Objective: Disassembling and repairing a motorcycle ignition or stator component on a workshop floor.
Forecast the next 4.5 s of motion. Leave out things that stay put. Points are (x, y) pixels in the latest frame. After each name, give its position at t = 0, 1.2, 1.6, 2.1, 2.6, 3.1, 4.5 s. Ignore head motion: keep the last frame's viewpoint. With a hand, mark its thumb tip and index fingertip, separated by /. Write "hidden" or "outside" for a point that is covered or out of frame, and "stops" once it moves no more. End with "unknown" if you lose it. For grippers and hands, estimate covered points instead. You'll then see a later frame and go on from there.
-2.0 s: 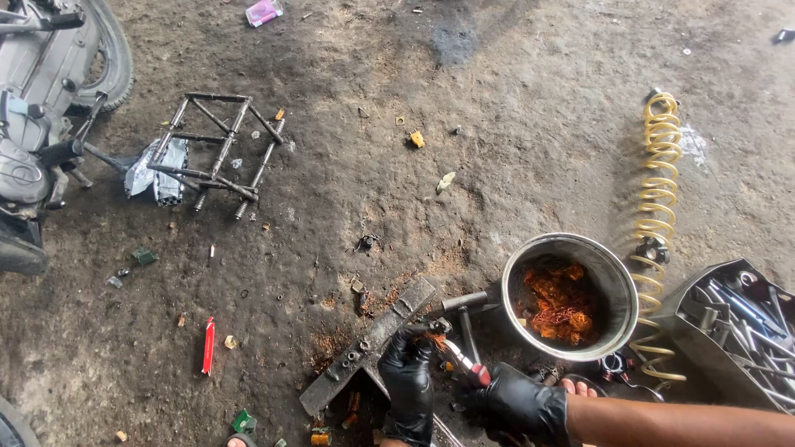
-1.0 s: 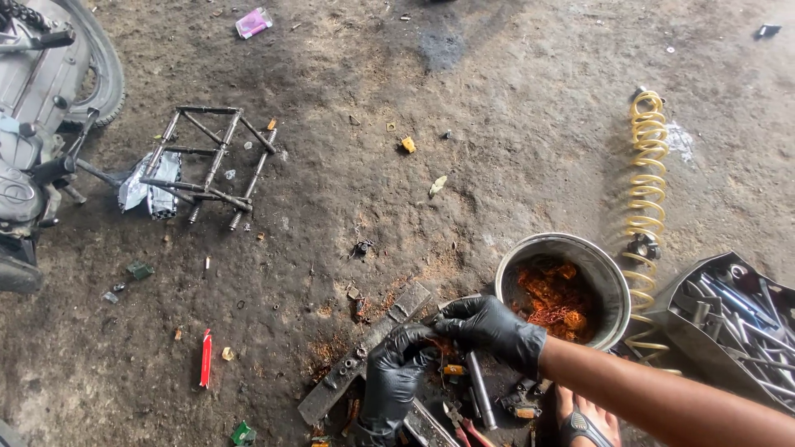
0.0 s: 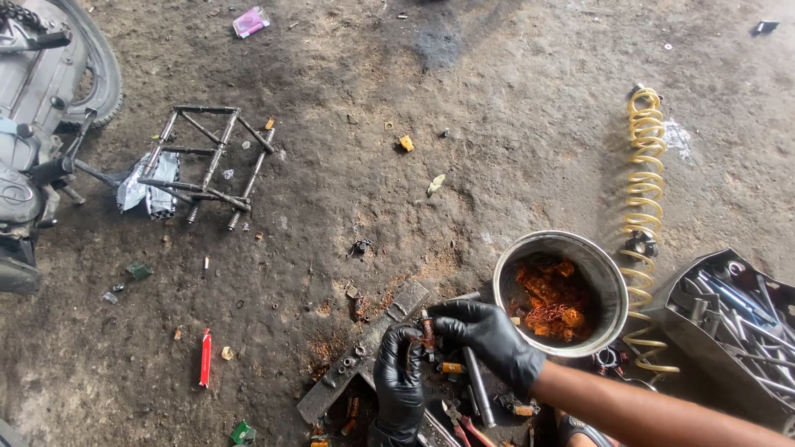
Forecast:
left hand: (417, 340)/(420, 335) (428, 357)/(428, 348) (428, 358)/(425, 337) (451, 352)/(429, 332) (442, 350)/(438, 336) (442, 349)/(424, 327) (434, 348)/(429, 325)
right hand: (439, 327)/(428, 317) (450, 337)/(442, 323) (442, 343)/(434, 320) (447, 335)/(442, 324) (449, 332)/(439, 325) (445, 344)/(438, 327) (448, 355)/(439, 336)

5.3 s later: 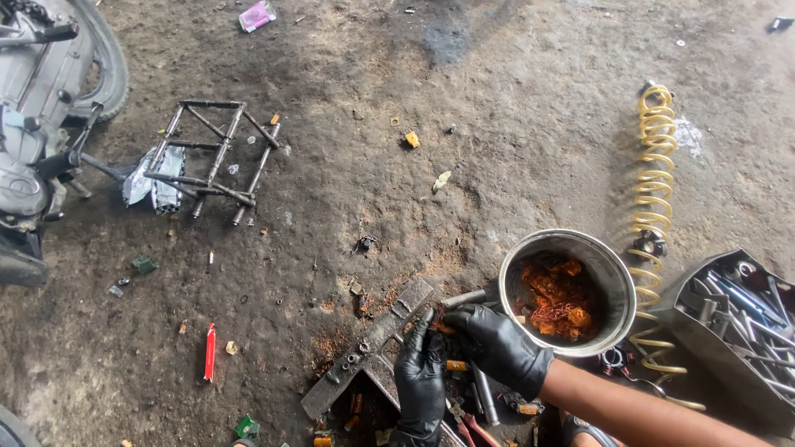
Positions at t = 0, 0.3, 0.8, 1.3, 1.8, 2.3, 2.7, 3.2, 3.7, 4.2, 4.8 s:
small copper-wound stator coil: (439, 323) (448, 324) (444, 330) (449, 337) (439, 333) (439, 329) (438, 334) (411, 354) (422, 342) (412, 336) (419, 339)
left hand: (438, 338)/(433, 313) (444, 351)/(435, 319) (441, 344)/(449, 329) (432, 348)/(443, 326) (426, 332)/(441, 328) (425, 330)/(442, 323) (423, 335)/(445, 331) (402, 336)/(431, 333) (406, 327)/(426, 321) (395, 321)/(416, 317) (406, 324)/(425, 322)
right hand: (453, 349)/(445, 323) (458, 339)/(450, 316) (455, 352)/(441, 338) (455, 350)/(447, 342) (448, 363)/(440, 349) (446, 348)/(439, 332) (451, 351)/(448, 341) (482, 317)/(476, 311) (477, 332)/(468, 330) (463, 319)/(449, 316) (494, 290)/(478, 311)

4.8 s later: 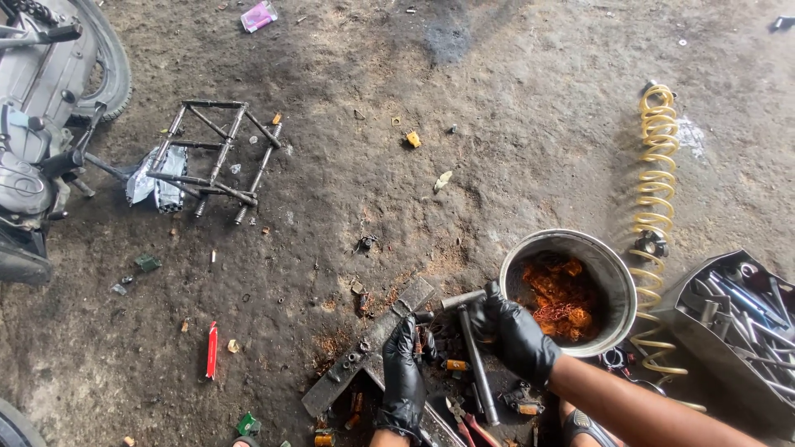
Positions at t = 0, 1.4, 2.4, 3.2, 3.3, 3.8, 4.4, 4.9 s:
small copper-wound stator coil: (417, 337) (444, 332) (449, 336) (434, 329) (436, 330) (439, 334) stops
left hand: (405, 322)/(424, 320) (459, 354)/(457, 322) (465, 337)/(456, 334) (418, 318)/(433, 300) (417, 318)/(437, 300) (430, 331)/(433, 303) (434, 338)/(443, 308) (433, 338)/(439, 303)
right hand: (493, 288)/(477, 310) (456, 329)/(442, 311) (464, 327)/(458, 326) (480, 335)/(466, 318) (451, 355)/(449, 329) (452, 359)/(459, 348) (453, 362)/(459, 350) (457, 372)/(451, 343)

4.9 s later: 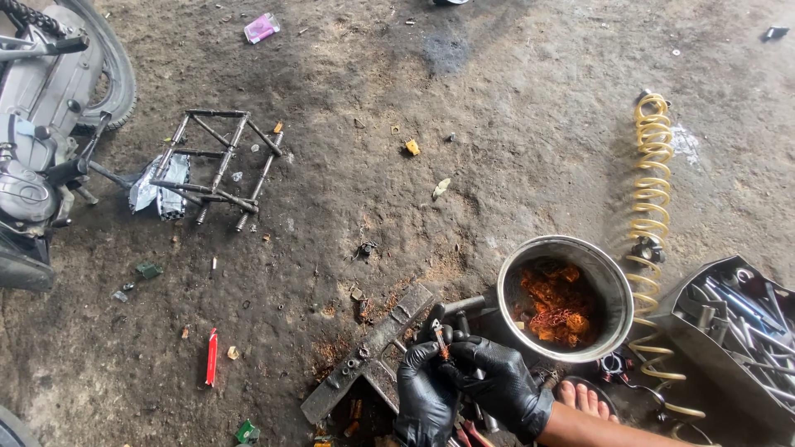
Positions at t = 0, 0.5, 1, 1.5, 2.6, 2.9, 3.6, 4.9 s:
left hand: (432, 345)/(437, 311) (428, 345)/(440, 324) (429, 346)/(439, 329) (429, 350)/(447, 336) (438, 359)/(432, 322) (447, 355)/(433, 321) (460, 354)/(447, 340) (451, 356)/(441, 341)
right hand: (455, 380)/(449, 350) (457, 387)/(448, 350) (459, 392)/(450, 357) (462, 367)/(450, 363) (457, 371)/(454, 346) (463, 358)/(456, 331) (461, 344)/(454, 318) (469, 378)/(461, 343)

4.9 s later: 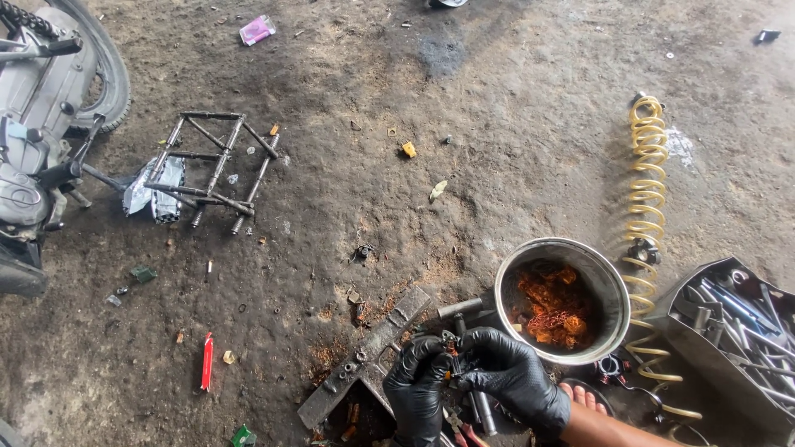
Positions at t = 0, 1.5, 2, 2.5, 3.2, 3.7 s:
left hand: (449, 358)/(439, 343) (444, 360)/(435, 344) (428, 346)/(420, 325) (430, 347)/(431, 332) (434, 352)/(441, 334) (434, 348)/(444, 335)
right hand: (467, 381)/(459, 345) (463, 375)/(456, 343) (471, 361)/(454, 339) (473, 349)/(454, 339) (454, 366)/(451, 348) (459, 359)/(455, 347)

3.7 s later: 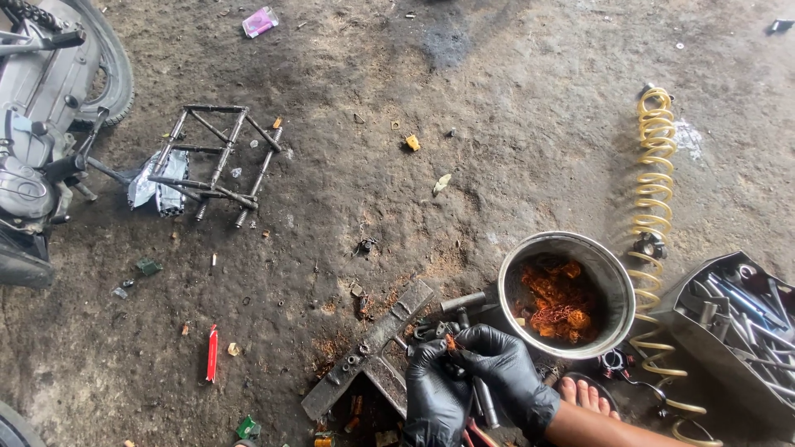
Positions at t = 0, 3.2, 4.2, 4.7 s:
small copper-wound stator coil: (448, 341) (438, 328) stops
red-handled cutting pliers: (471, 430) hidden (466, 361) (469, 359)
left hand: (436, 343)/(447, 331) (430, 322)/(436, 307) stops

